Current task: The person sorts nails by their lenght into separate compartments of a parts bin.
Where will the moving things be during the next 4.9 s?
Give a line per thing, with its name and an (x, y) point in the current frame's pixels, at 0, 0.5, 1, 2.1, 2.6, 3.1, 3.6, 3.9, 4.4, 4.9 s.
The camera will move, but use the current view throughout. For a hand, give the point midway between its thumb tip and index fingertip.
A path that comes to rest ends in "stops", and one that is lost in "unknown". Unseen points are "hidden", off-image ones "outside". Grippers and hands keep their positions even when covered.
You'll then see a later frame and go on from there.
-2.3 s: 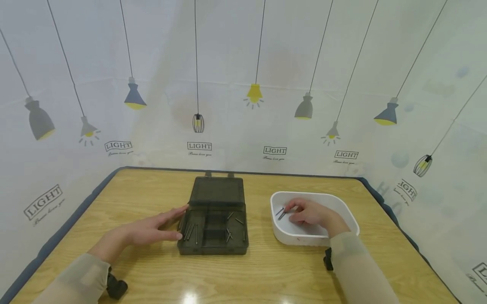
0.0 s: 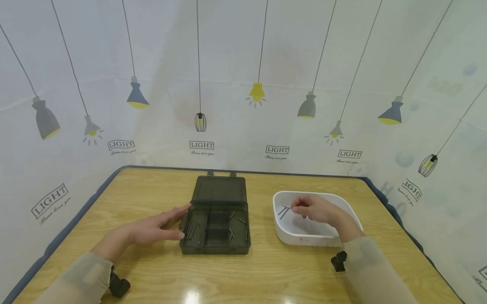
long metal nail: (288, 207) (274, 192) (254, 204) (221, 210) (210, 216) (203, 222) (200, 228) (198, 232) stops
right hand: (290, 207) (275, 195) (255, 197) (225, 201) (214, 206) (207, 210) (204, 213) (210, 209) (251, 195) (282, 203)

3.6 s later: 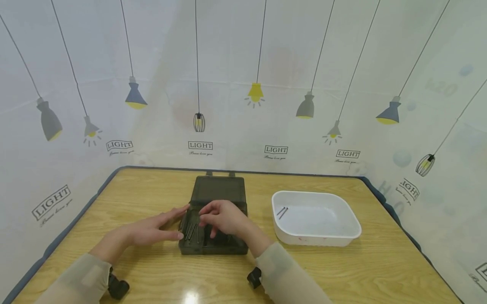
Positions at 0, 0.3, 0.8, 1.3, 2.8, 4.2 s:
right hand: (203, 213) (209, 209) (250, 195) (281, 203) (287, 214) (288, 213)

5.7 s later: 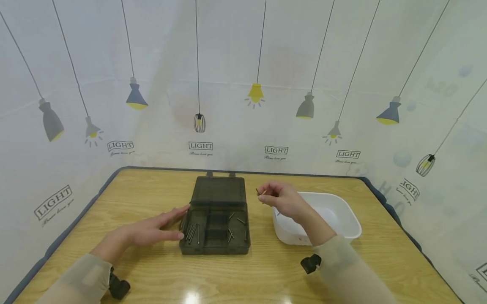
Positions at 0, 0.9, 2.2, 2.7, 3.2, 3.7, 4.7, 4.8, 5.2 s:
long metal nail: (258, 193) (218, 209) (202, 226) hidden hidden hidden hidden hidden hidden
right hand: (259, 195) (221, 206) (207, 214) (234, 199) (276, 189) (282, 202) (283, 214) stops

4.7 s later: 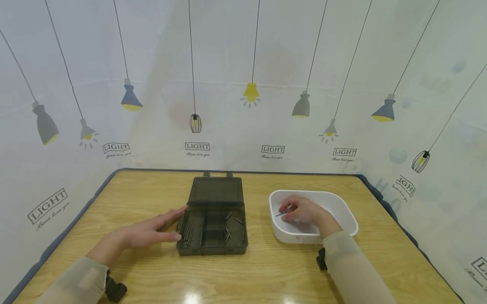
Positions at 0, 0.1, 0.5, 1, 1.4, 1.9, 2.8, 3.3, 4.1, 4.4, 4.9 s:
long metal nail: (280, 214) (280, 214) (281, 216) (281, 218) (281, 217) (282, 209) (278, 193) (246, 200) (204, 218) (198, 224) (195, 229)
right hand: (281, 213) (281, 213) (281, 213) (282, 215) (282, 215) (283, 211) (278, 192) (247, 193) (207, 210) (202, 215) (200, 218)

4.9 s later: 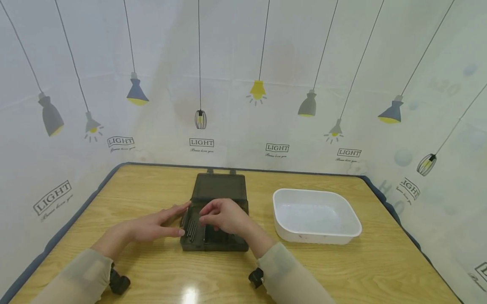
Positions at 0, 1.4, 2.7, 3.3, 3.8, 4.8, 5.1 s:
right hand: (203, 215) (246, 188) (248, 186) (247, 184) (247, 183) (247, 183) (247, 188)

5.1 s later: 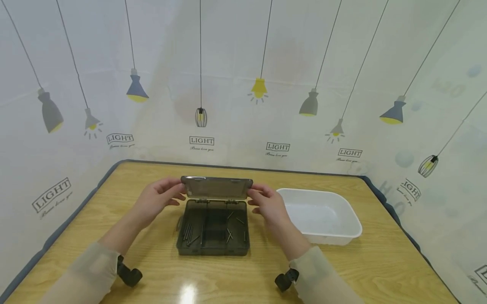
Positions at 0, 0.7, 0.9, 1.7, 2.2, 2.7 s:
dark translucent parts bin lid: (217, 187) (215, 209) (215, 214) (215, 223) stops
left hand: (189, 183) (186, 211) (185, 220) (186, 230) (195, 225) (201, 227)
right hand: (248, 187) (249, 211) (249, 218) (244, 231) (235, 230) (231, 233)

